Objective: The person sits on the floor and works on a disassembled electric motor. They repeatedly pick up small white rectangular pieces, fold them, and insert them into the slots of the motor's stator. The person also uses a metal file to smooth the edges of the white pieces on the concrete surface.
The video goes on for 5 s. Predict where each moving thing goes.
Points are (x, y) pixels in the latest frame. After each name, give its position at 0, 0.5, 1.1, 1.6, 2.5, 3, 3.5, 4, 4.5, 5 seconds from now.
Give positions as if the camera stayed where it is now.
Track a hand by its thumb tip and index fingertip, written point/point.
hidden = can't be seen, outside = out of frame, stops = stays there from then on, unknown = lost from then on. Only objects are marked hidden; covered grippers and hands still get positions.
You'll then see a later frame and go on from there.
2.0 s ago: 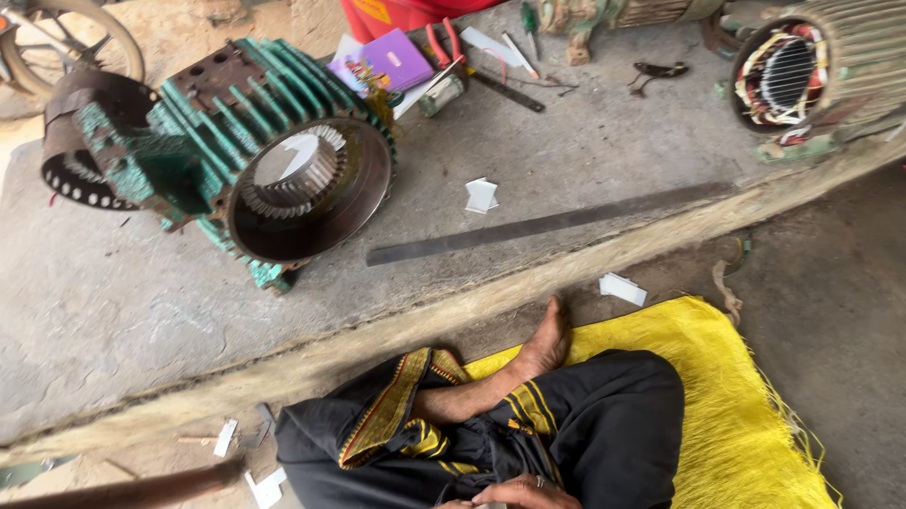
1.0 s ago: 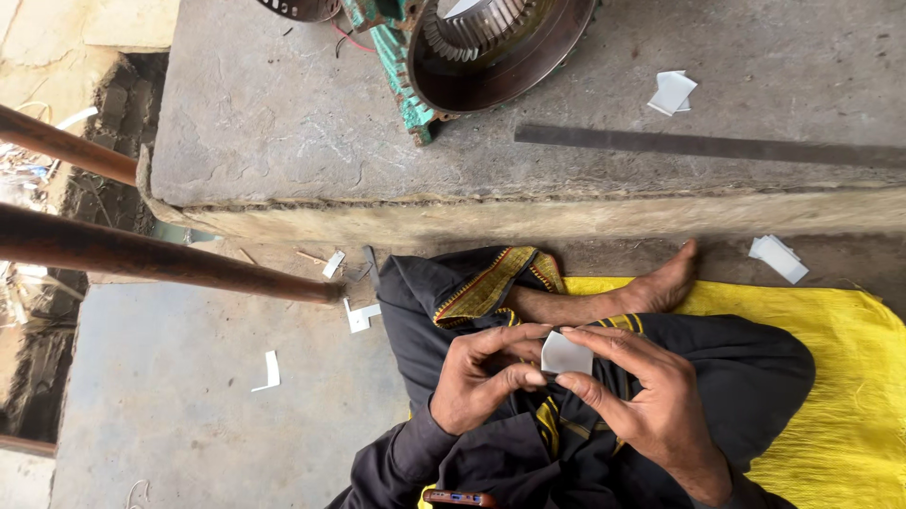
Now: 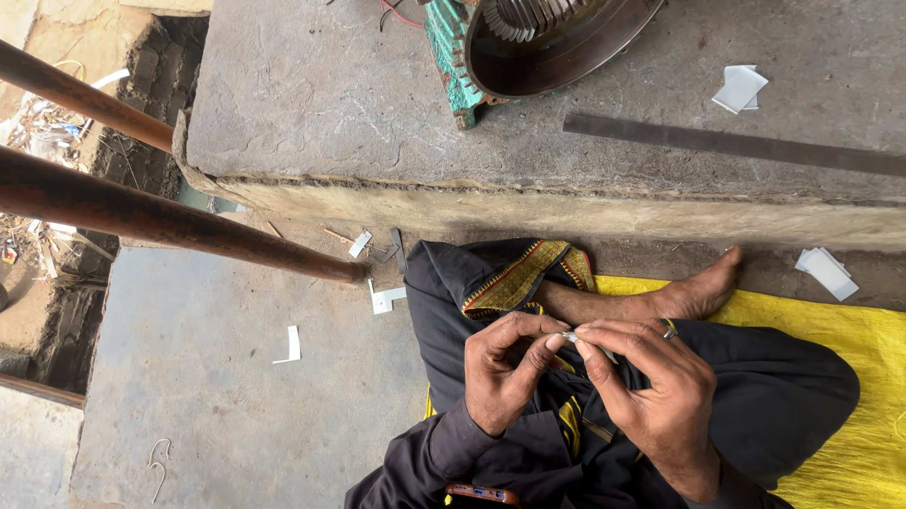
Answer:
white insulation paper piece: (569, 336) (557, 320) (557, 60) (549, 56) (541, 61) (542, 54) (539, 50) stops
left hand: (558, 339)/(560, 328) (544, 321)/(548, 311) (409, 101)/(403, 92) (412, 107)/(408, 103) (411, 111)/(408, 102) stops
right hand: (581, 345)/(587, 333) (563, 326)/(571, 315) (554, 49)/(557, 43) (538, 45)/(543, 38) (529, 71)/(542, 41) (528, 55)/(555, 21) (538, 61)/(549, 49) (542, 61)/(547, 54) (537, 53)/(542, 45) (540, 49)/(549, 46)

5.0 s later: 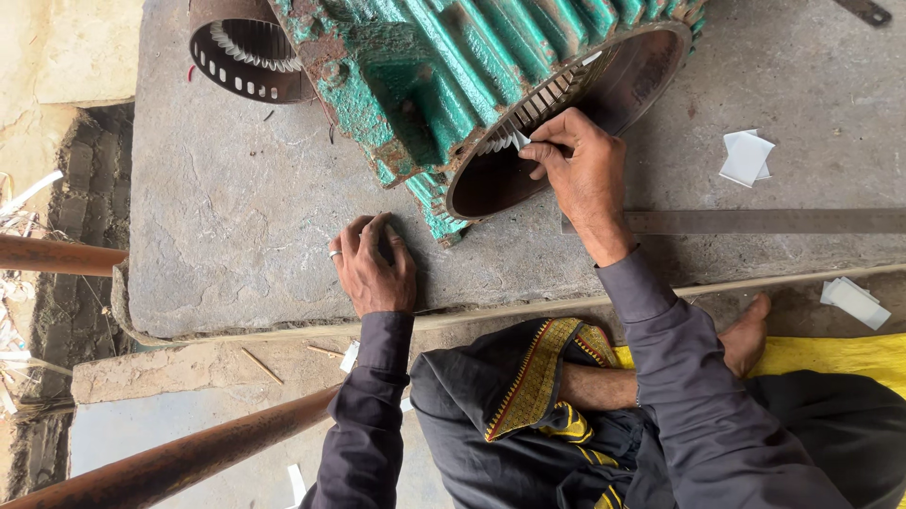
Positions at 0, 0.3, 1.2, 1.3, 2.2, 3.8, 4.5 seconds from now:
left hand: (391, 232)/(386, 218) (390, 229)/(386, 216) (395, 230)/(390, 217) (395, 230)/(391, 217) (392, 230)/(386, 217) (453, 345)/(444, 330) unknown
right hand: (524, 141)/(535, 136) (522, 142)/(532, 138) (521, 135)/(536, 131) (523, 131)/(538, 127) (525, 138)/(527, 116) (719, 410)/(751, 314) (781, 409)/(800, 322)

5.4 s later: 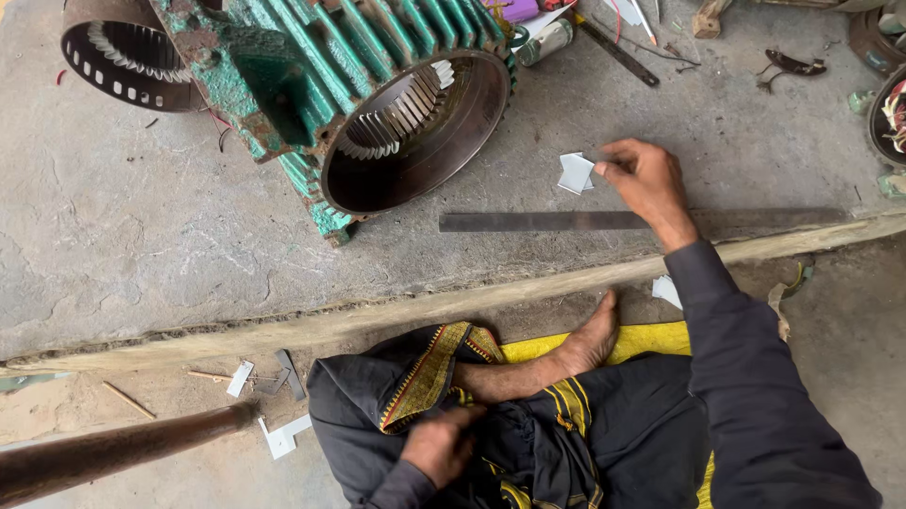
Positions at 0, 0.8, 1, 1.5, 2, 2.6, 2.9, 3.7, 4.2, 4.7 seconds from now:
white insulation paper piece: (576, 173) (516, 384) (488, 401) (496, 420) (493, 421) (492, 421) (492, 419) (411, 236) (414, 229) (427, 235)
left hand: (472, 451)/(487, 415) (480, 397)/(484, 385) (476, 398)/(477, 386) (494, 422)/(493, 411) (495, 426)/(490, 413) (495, 421)/(488, 409) (487, 423)/(492, 413) (444, 273)/(426, 246) (485, 284)/(438, 248) (478, 280)/(446, 252)
right hand: (599, 172)/(607, 149) (533, 368)/(534, 352) (501, 395)/(508, 379) (513, 412)/(521, 399) (514, 419)/(514, 393) (510, 414)/(501, 399) (517, 410)/(503, 399) (565, 363)/(554, 356) (468, 211)/(452, 192) (445, 223)/(444, 215)

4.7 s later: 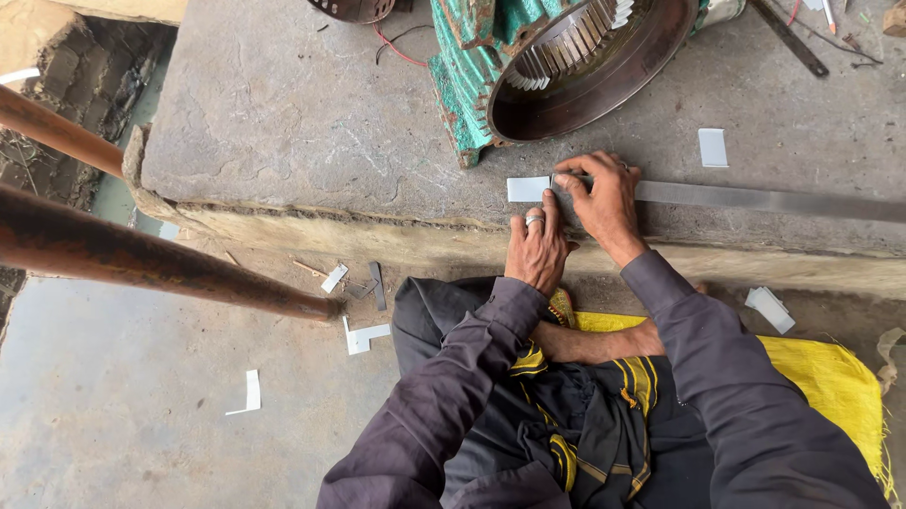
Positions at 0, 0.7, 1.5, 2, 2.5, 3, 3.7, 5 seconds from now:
long flat steel ruler: (779, 201) (736, 175) (761, 208) (795, 237) (777, 210) (794, 226) (767, 201) (776, 217)
left hand: (570, 241)/(548, 208) (563, 238)/(546, 208) (576, 255)/(544, 223) (543, 237)/(532, 192) (542, 245)/(532, 187) (540, 247)/(528, 188) (540, 253)/(528, 192) (542, 259)/(532, 196)
right hand: (559, 176)/(560, 169) (549, 179)/(548, 169) (547, 170)/(545, 160) (547, 189)/(548, 179) (551, 189)/(550, 182) (558, 198)/(558, 187) (550, 184)/(551, 177) (555, 189)/(557, 181)

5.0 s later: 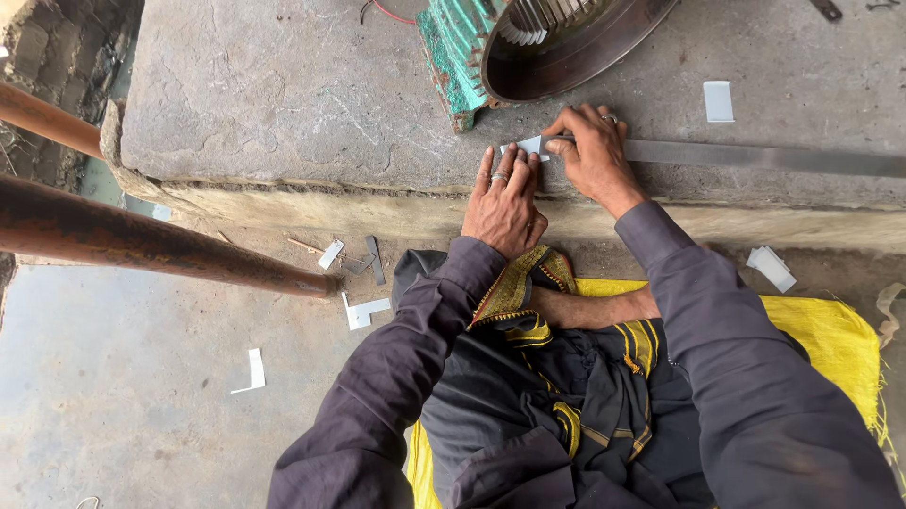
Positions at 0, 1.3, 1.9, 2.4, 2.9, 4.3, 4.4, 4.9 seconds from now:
white insulation paper piece: (525, 150) (525, 157) (583, 256) (617, 299) (621, 312) (600, 318) (587, 307) (525, 139)
long flat steel ruler: (779, 158) (773, 142) (746, 137) stops
left hand: (539, 218)/(527, 152) (542, 192)/(543, 153) (559, 244)/(562, 238) (594, 307)/(594, 284) (613, 323)/(605, 301) (617, 324)/(613, 313) (598, 307)/(593, 293) (531, 138)/(515, 122)
right hand: (550, 145)/(552, 136) (556, 104)/(554, 96) (612, 253)/(568, 266) (621, 302)/(644, 262) (636, 318)/(647, 306) (626, 318)/(625, 312) (613, 307)/(608, 299) (587, 298)/(582, 283)

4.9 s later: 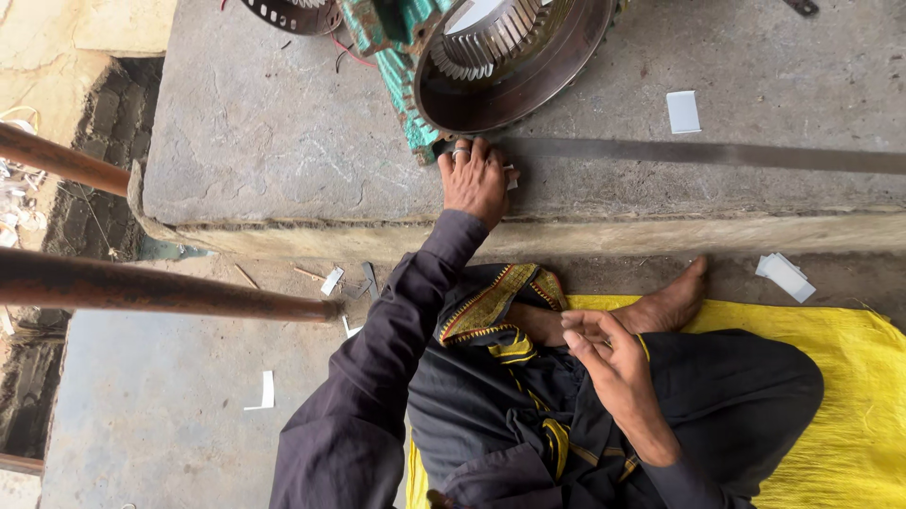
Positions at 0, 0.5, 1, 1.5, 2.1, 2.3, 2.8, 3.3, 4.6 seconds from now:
long flat steel ruler: (739, 154) (739, 154) (744, 141) (746, 150) (746, 145) (745, 143) (742, 156) (751, 162) (771, 168)
left hand: (513, 174)/(497, 160) (520, 171)/(486, 151) (519, 169)/(489, 158) (516, 175)/(489, 165) (524, 213)/(512, 185) (527, 209)/(513, 178) (531, 219)/(513, 179) (531, 218)/(514, 180) (534, 229)/(504, 180)
right hand: (569, 335)/(567, 319) (574, 246)/(576, 225) (542, 144)/(524, 125) (527, 169)/(519, 155) (532, 172)/(517, 160) (530, 173)/(515, 160) (526, 173)/(514, 161) (523, 163)/(513, 150) (533, 181)/(521, 173)

